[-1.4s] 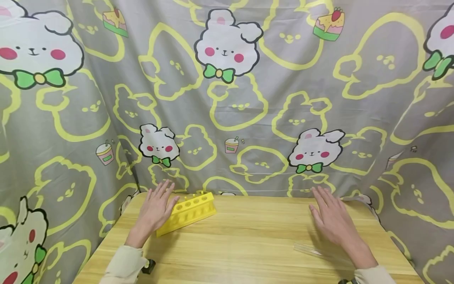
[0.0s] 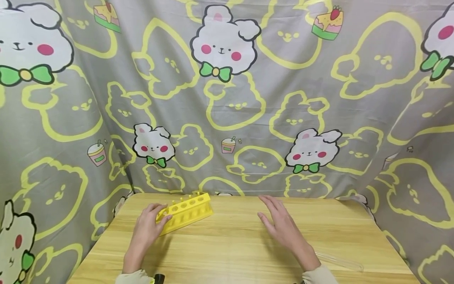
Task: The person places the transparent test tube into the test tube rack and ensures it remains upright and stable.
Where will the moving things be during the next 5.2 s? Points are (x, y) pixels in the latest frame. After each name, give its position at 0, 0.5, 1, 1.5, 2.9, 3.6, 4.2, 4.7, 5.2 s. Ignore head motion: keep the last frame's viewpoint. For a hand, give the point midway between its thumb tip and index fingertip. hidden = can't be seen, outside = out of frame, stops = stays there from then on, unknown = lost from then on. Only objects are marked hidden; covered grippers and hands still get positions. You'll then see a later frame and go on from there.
right hand: (260, 207) (250, 205) (243, 201) (235, 199) (216, 199) (207, 199) (199, 200) (194, 201) (194, 202)

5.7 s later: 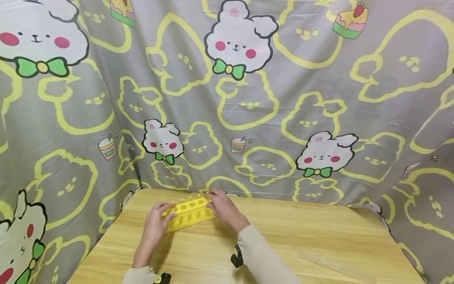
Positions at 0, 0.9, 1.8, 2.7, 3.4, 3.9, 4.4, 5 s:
yellow test tube rack: (189, 212) (196, 216) (204, 217) (211, 220) (218, 222) (225, 223) (231, 226) (238, 227)
left hand: (175, 212) (182, 213) (188, 215) (195, 218) (202, 219) (208, 221) (214, 223) (223, 223)
right hand: (203, 202) (212, 205) (222, 209) (231, 213) (240, 216) (246, 219) (253, 222) (262, 224)

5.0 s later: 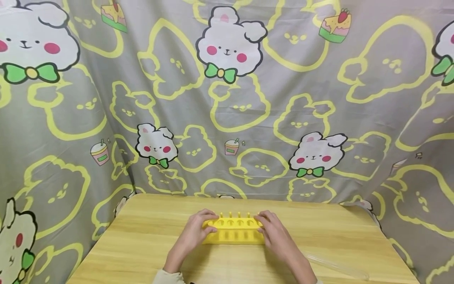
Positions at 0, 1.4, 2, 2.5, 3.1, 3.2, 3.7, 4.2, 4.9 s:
yellow test tube rack: (233, 228) (241, 227) stops
right hand: (257, 225) (264, 225) (267, 222) (280, 228) (293, 236) (296, 237) (303, 242) (310, 254) (315, 261)

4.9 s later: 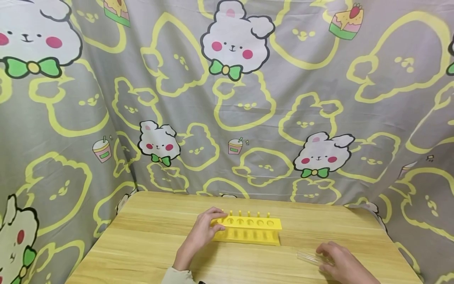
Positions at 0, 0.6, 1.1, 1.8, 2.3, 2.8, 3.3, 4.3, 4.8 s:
transparent test tube: (334, 267) (334, 268) (333, 262) (326, 247) (325, 241) (324, 240) (322, 236) (322, 222) (322, 218)
right hand: (320, 264) (321, 268) (322, 263) (320, 246) (318, 238) (319, 234) (321, 229) (324, 217) (325, 213)

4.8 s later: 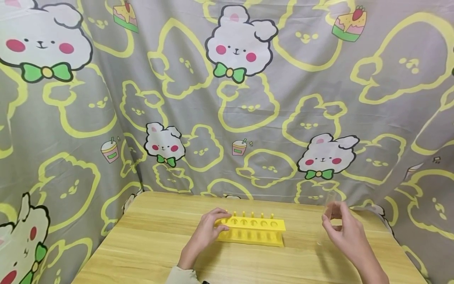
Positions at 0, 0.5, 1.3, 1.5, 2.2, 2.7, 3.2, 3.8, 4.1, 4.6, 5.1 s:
transparent test tube: (326, 219) (327, 215) (323, 208) (322, 207) (316, 203) (311, 202) (307, 201) (304, 202) (301, 202) (297, 203) (294, 202)
right hand: (329, 214) (329, 209) (326, 203) (324, 202) (319, 198) (313, 197) (310, 197) (306, 199) (303, 199) (299, 198) (296, 199)

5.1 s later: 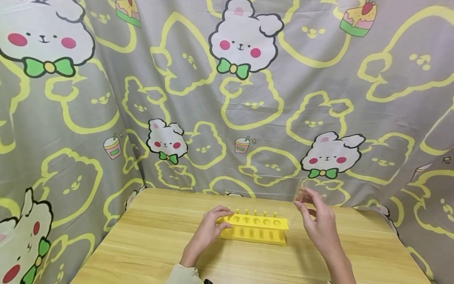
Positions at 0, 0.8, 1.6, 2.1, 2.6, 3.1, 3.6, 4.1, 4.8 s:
transparent test tube: (297, 202) (293, 201) (289, 200) (286, 200) (283, 200) (280, 198) (277, 198) (274, 198) (268, 198)
right hand: (300, 198) (296, 197) (292, 197) (288, 197) (285, 198) (282, 196) (279, 195) (276, 195) (270, 195)

